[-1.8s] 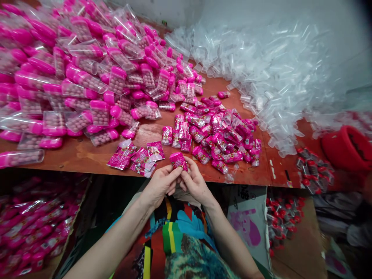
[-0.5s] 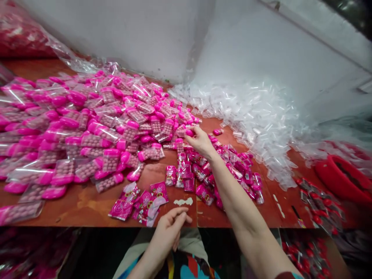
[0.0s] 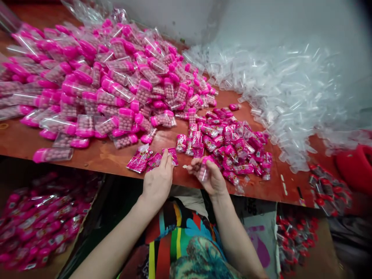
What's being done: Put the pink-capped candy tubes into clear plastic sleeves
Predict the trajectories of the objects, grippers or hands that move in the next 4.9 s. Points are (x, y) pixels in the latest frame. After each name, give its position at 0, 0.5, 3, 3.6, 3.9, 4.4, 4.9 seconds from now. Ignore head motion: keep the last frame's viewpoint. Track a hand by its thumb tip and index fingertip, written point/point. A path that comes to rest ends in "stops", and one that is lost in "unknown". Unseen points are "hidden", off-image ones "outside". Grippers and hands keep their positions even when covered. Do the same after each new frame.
pink-capped candy tube: (204, 168) (202, 164) (195, 184) (197, 185) (195, 182) (193, 183) (196, 184)
pink printed plastic sleeve: (171, 157) (187, 162) (189, 167) (191, 170) (190, 167) (188, 170) (191, 171)
left hand: (170, 167)/(170, 155) (183, 175)/(187, 164) (193, 168)/(189, 178) (200, 176)/(194, 179) (198, 173)/(197, 180) (192, 167)/(186, 175) (202, 177)/(198, 187)
right hand: (206, 160)/(199, 162) (192, 165)/(197, 162) (199, 184)/(198, 168) (194, 184)/(196, 166) (195, 187)/(198, 168) (197, 188)/(195, 175) (197, 189)/(201, 172)

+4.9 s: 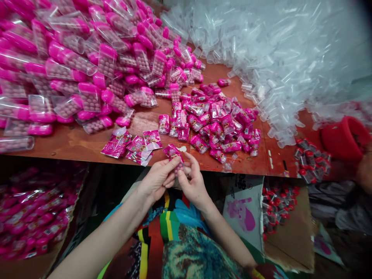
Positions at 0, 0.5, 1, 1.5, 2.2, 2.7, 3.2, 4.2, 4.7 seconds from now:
pink-capped candy tube: (178, 165) (177, 163) (172, 160) (169, 152) (174, 161) (171, 161) (173, 161) (171, 161) (174, 166)
pink printed plastic sleeve: (173, 153) (173, 157) (169, 154) (167, 149) (171, 163) (170, 163) (170, 162) (171, 161) (174, 167)
left hand: (182, 158)/(180, 169) (183, 158)/(180, 166) (178, 156)/(176, 163) (180, 155)/(179, 159) (180, 165)/(179, 171) (173, 164)/(173, 162) (178, 163)/(179, 158) (172, 154)/(169, 148) (174, 154)/(178, 151)
right hand: (179, 171)/(184, 153) (180, 169)/(181, 156) (175, 171)/(177, 156) (177, 162)/(177, 150) (174, 161)/(171, 157) (172, 157)/(171, 160) (180, 157)/(173, 154) (170, 177)/(177, 159) (183, 159)/(178, 155)

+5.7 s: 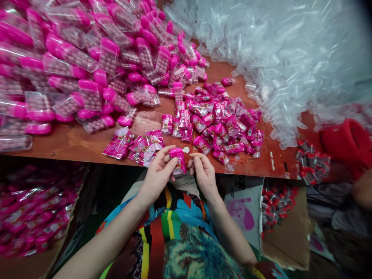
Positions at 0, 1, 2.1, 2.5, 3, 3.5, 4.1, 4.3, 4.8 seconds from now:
pink-capped candy tube: (178, 161) (206, 162) (184, 172) (187, 174) (182, 168) (180, 165) (184, 164) (184, 164) (181, 164)
pink printed plastic sleeve: (178, 161) (177, 165) (175, 154) (178, 155) (177, 153) (177, 155) (183, 162) stops
left hand: (181, 158)/(177, 147) (181, 162)/(180, 162) (183, 155)/(183, 162) (189, 161)/(188, 167) (187, 160)/(186, 168) (187, 162)/(185, 168) (187, 164)/(182, 150) (188, 167)/(183, 152) (182, 161)/(176, 149)
right hand: (196, 158)/(189, 156) (214, 151)/(204, 155) (186, 172)/(188, 159) (188, 170)/(189, 157) (186, 173)/(187, 159) (185, 171)/(186, 158) (190, 174)/(188, 165) (189, 175)/(188, 169) (186, 175)/(184, 171)

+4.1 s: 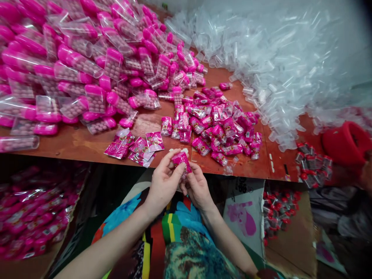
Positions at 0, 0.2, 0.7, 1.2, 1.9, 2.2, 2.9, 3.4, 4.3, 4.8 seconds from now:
pink-capped candy tube: (182, 164) (182, 165) (179, 164) (179, 164) (217, 112) hidden hidden hidden hidden hidden
pink printed plastic sleeve: (181, 162) (181, 162) (178, 163) (179, 164) (217, 112) hidden hidden hidden hidden hidden
pink-capped candy tube: (177, 95) (177, 95) (177, 95) (177, 95) (177, 95) (177, 95) (167, 147) (166, 156) (185, 157) (190, 160)
pink printed plastic sleeve: hidden hidden hidden hidden hidden hidden (151, 149) (151, 150) (168, 153) (171, 157)
left hand: (185, 163)/(180, 150) (185, 166)/(181, 153) (180, 160)/(174, 149) (183, 163)/(177, 151) (162, 152)/(164, 149) (162, 151)/(165, 149) (152, 162)/(155, 157) (151, 156)/(150, 150) (173, 158)/(164, 169) (175, 160)/(170, 172)
right hand: (188, 174)/(186, 165) (187, 175)/(186, 169) (184, 175)/(182, 172) (184, 174)/(182, 175) (215, 121)/(220, 113) (182, 95)/(185, 94) (162, 149)/(158, 140) (164, 152)/(159, 144) (171, 159)/(176, 150) (178, 162)/(182, 152)

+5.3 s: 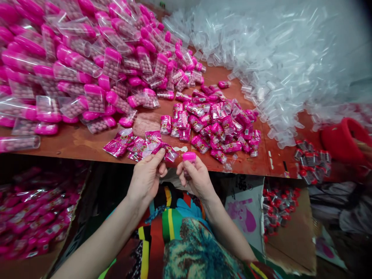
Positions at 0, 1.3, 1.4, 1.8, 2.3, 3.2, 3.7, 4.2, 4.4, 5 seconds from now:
pink-capped candy tube: (189, 161) (180, 166) (180, 165) (179, 165) (179, 165) (175, 161) (173, 163) (172, 160) (171, 157) hidden
pink printed plastic sleeve: (166, 152) (172, 151) (173, 150) (170, 150) (169, 154) (170, 155) (167, 155) (170, 157) (169, 154) hidden
left hand: (168, 150)/(161, 162) (176, 155)/(178, 166) (174, 153)/(179, 165) (172, 154)/(170, 167) (178, 156)/(179, 171) (180, 160)/(178, 172) (177, 157)/(175, 168) (181, 165)/(177, 181) (179, 161)/(177, 176) (149, 147)/(149, 147)
right hand: (185, 161)/(184, 161) (175, 172)/(181, 150) (176, 172)/(180, 152) (180, 167)/(183, 154) unknown

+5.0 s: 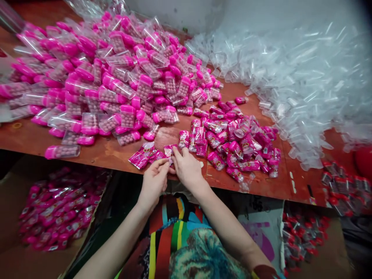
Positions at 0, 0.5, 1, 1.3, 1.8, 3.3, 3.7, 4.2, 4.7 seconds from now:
pink printed plastic sleeve: (171, 160) (173, 161) (179, 162) (183, 160) (171, 153) (187, 162) (187, 167) (186, 167) (191, 170)
pink-capped candy tube: (185, 111) (185, 111) (185, 111) (185, 111) (182, 110) (203, 166) (208, 168) (204, 169) (204, 176)
left hand: (172, 162)/(170, 160) (174, 163)/(174, 167) (185, 164)/(177, 174) (189, 163)/(182, 177) (172, 153)/(168, 165) (189, 165)/(186, 177) (190, 169)/(187, 175) (189, 169)/(187, 178) (193, 172)/(190, 183)
right hand: (174, 159)/(173, 149) (179, 162)/(176, 155) (186, 165)/(186, 157) (191, 165)/(188, 159) (186, 114)/(184, 112) (193, 169)/(199, 157) (198, 169)/(202, 162) (194, 172)/(199, 161) (200, 174)/(203, 166)

